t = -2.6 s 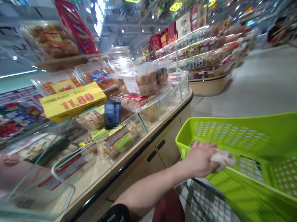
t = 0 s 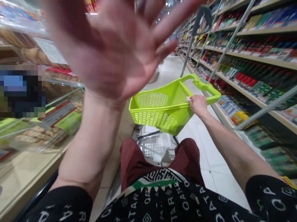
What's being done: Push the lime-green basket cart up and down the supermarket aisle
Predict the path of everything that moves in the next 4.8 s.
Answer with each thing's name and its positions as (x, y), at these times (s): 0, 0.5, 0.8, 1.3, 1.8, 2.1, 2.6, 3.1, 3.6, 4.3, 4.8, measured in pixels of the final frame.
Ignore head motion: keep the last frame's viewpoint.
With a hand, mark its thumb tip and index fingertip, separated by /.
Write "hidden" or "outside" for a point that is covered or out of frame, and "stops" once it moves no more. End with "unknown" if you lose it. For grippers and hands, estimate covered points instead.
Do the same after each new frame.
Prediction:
lime-green basket cart: (165, 110) (165, 109) (164, 108) (165, 108) (165, 107) (166, 107) (170, 102) (168, 100) stops
crumpled white wiping cloth: (188, 100) (188, 101) (188, 99) (176, 103) (188, 100) (168, 105) (161, 103) (159, 102) (153, 103) (150, 119) (142, 122)
right hand: (191, 101)/(191, 101) (189, 104)/(191, 102) (189, 104)/(190, 102) (178, 105)/(176, 103) (191, 106)/(188, 100) (171, 109)/(167, 105) (163, 107)/(160, 104) (161, 106)/(157, 103) (157, 108)/(152, 105) (151, 116)/(151, 113) (145, 130)/(140, 121)

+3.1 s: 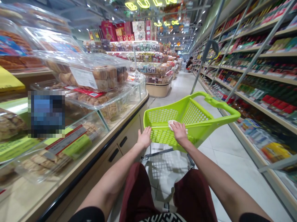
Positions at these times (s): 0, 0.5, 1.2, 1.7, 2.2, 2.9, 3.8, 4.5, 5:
crumpled white wiping cloth: (172, 125) (165, 125) (160, 145) (152, 147) (149, 126) (158, 129) (172, 144) (182, 142) (188, 143)
left hand: (150, 140)/(152, 128) (145, 142)/(146, 132) (160, 144)/(159, 141) (154, 146)/(151, 146) (146, 145)/(145, 143) (151, 150)/(150, 147) (162, 153)/(166, 144) (172, 152)/(174, 142) (179, 153)/(181, 142)
right hand: (174, 130)/(170, 125) (170, 131)/(164, 127) (163, 142)/(162, 137) (154, 159)/(149, 146) (152, 134)/(147, 131) (159, 137)/(154, 133) (173, 149)/(168, 145) (185, 147)/(179, 141) (190, 151)/(186, 146)

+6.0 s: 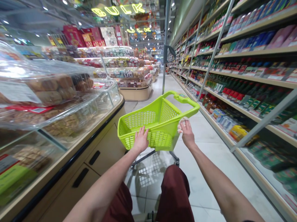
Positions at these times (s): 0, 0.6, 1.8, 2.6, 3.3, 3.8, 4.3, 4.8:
lime-green basket cart: (154, 123) (154, 125) (160, 121) stops
crumpled white wiping cloth: (182, 125) (178, 118) (164, 131) (172, 135) (167, 133) (168, 134) (159, 133) (148, 133)
left hand: (146, 141)/(148, 130) (130, 144)/(130, 132) (152, 152)/(155, 138) (147, 146)/(150, 135) (145, 146)/(146, 134) (144, 146)/(146, 134) (139, 148)/(139, 135) (140, 150)/(142, 138)
right hand: (183, 130)/(180, 123) (180, 121)/(176, 115) (166, 138)/(161, 133) (173, 141)/(168, 137) (170, 142)/(165, 134) (171, 142)/(166, 135) (164, 142)/(158, 135) (150, 141)/(146, 135)

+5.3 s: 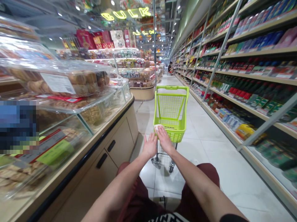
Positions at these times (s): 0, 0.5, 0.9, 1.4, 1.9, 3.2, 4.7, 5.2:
lime-green basket cart: (170, 116) (170, 116) (170, 116) (170, 116) (170, 116) (170, 116) (167, 119) (166, 123)
crumpled white wiping cloth: (157, 128) (166, 130) (168, 143) (171, 138) (180, 135) (182, 129) (194, 131) (194, 130)
left hand: (156, 148)/(157, 137) (155, 149)/(156, 138) (159, 150)/(160, 139) (163, 149)/(165, 139) (169, 150)/(172, 140) (160, 139)/(161, 129) (167, 130)/(171, 121) (157, 127)/(161, 118)
right hand: (161, 137)/(156, 131) (170, 139)/(164, 133) (169, 149)/(165, 144) (173, 145)/(168, 140) (184, 145)/(178, 137) (184, 136)/(180, 130) (196, 137)/(193, 130) (199, 137)/(196, 130)

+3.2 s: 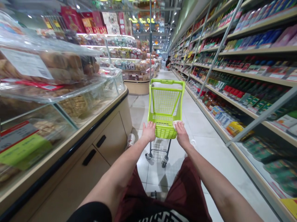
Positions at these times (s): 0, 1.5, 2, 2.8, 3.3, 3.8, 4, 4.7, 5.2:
lime-green basket cart: (165, 111) (162, 114) (161, 118) (162, 119) (164, 120) (164, 121) (162, 121) (161, 122) (164, 119)
crumpled white wiping cloth: (177, 125) (189, 127) (189, 126) (169, 118) (166, 116) (143, 109) (138, 97) (134, 90) (138, 105)
left hand: (154, 135)/(155, 124) (161, 126)/(166, 116) (151, 122)/(155, 113) (146, 121)/(150, 111) (144, 121)/(148, 111) (131, 117)/(133, 104) (131, 115)/(133, 104) (126, 110)/(126, 96) (129, 121)/(131, 107)
right hand: (179, 132)/(175, 125) (190, 133)/(187, 126) (193, 133)/(191, 126) (172, 125)/(167, 118) (169, 123)/(165, 116) (148, 116)/(142, 109) (147, 105)/(139, 98) (136, 99)/(129, 96) (141, 113)/(135, 109)

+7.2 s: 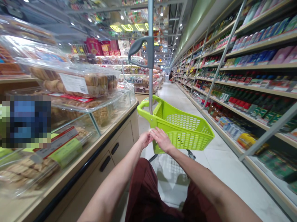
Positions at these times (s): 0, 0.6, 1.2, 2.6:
crumpled white wiping cloth: (151, 131) (155, 132) (167, 134) (190, 135)
left hand: (152, 132)/(152, 131) (151, 139)/(150, 136) (159, 145)/(162, 134) (183, 145)/(185, 136)
right hand: (156, 137)/(150, 133) (158, 139)/(153, 135) (168, 142)/(164, 136) (193, 143)/(188, 136)

